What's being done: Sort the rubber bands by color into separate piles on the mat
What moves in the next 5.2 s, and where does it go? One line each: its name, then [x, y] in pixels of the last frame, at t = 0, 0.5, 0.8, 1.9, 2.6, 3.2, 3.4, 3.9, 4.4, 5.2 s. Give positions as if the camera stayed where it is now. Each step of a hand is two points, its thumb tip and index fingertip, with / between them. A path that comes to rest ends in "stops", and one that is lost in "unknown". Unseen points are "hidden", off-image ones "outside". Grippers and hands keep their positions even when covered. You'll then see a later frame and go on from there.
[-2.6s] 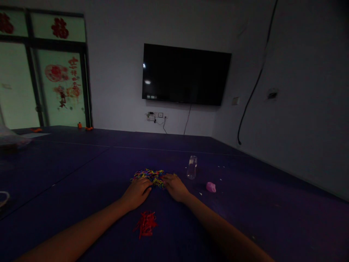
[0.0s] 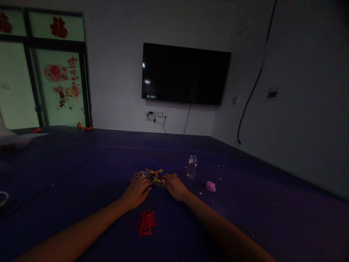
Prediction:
red rubber band: hidden [162, 179] [161, 172] [149, 208] hidden hidden hidden hidden hidden hidden
left hand: [150, 189]/[154, 188] [150, 189]/[153, 188] [149, 189]/[154, 188] [145, 181]/[148, 182] [149, 187]/[154, 187] [148, 187]/[152, 182] [151, 190]/[155, 183] [152, 188]/[152, 178] [156, 185]/[156, 178] [151, 182]/[154, 178]
right hand: [163, 181]/[159, 181] [163, 181]/[160, 183] [165, 175]/[160, 174] [152, 186]/[146, 206] [157, 190]/[150, 182] [159, 186]/[154, 180] [157, 190]/[151, 184] [158, 186]/[154, 182] [154, 185]/[152, 175] [154, 185]/[151, 183]

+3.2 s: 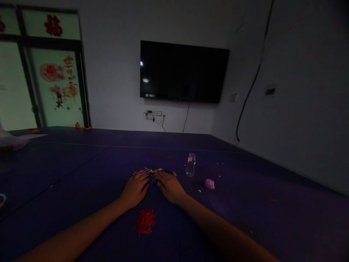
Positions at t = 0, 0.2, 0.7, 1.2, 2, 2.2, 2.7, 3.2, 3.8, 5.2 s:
left hand: [148, 186]/[152, 181] [151, 189]/[155, 182] [151, 187]/[151, 177] [155, 183]/[155, 177] [150, 181]/[154, 177] stops

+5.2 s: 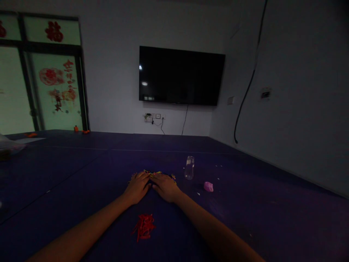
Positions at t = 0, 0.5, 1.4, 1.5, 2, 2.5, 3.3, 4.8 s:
left hand: [149, 185]/[152, 179] [152, 185]/[152, 181] [153, 187]/[154, 181] [153, 187]/[153, 179] [153, 189]/[158, 186] [151, 185]/[153, 176] [153, 186]/[152, 178] [149, 182]/[147, 177]
right hand: [153, 186]/[149, 180] [154, 185]/[151, 183] [157, 182]/[156, 183] [157, 182]/[155, 181] [154, 184]/[152, 176] [156, 181]/[154, 183] stops

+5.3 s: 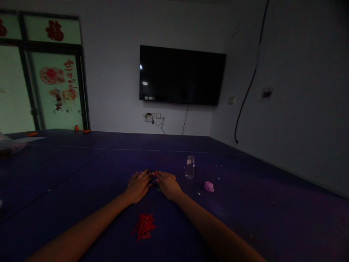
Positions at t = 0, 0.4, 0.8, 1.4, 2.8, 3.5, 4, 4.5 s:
red rubber band: hidden hidden hidden [151, 177] [153, 182] [151, 185] [151, 189] [153, 205]
left hand: [150, 185]/[155, 178] [151, 185]/[155, 179] [151, 186]/[154, 179] [151, 181]/[155, 180] [150, 184]/[151, 188] [150, 187]/[149, 184] [141, 172]/[146, 181] [148, 175]/[149, 181]
right hand: [157, 180]/[153, 175] [156, 182]/[152, 179] [155, 182]/[152, 180] [154, 183]/[150, 178] [151, 182]/[152, 179] [150, 183]/[151, 184] [151, 183]/[151, 194] [161, 198]/[161, 199]

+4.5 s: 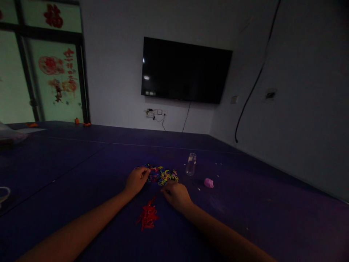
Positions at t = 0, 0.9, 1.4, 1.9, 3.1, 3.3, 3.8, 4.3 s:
pile of multicolored rubber bands: [158, 175] [158, 175] [158, 175] [152, 172] stops
left hand: [150, 170]/[150, 176] [151, 172]/[152, 175] [151, 172]/[152, 176] [145, 170]/[147, 171] [149, 179]/[152, 179] stops
right hand: [162, 192]/[161, 193] [152, 204]/[141, 203] [147, 225]/[135, 212] [159, 182]/[153, 176] [152, 177]/[150, 171] [151, 178]/[150, 170] [150, 179]/[150, 171] [154, 174]/[154, 174]

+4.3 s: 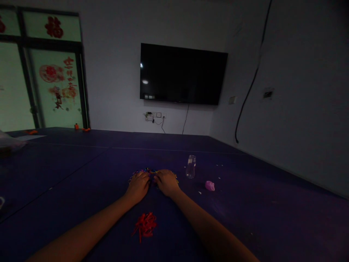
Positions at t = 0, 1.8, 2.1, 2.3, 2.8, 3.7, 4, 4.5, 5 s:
right hand: [154, 178]/[154, 178] [160, 171]/[157, 178] [158, 173]/[158, 181] [158, 174]/[158, 182] [157, 175]/[157, 179] [156, 177]/[154, 181] [159, 173]/[157, 180] [157, 175]/[156, 181] [162, 170]/[157, 181]

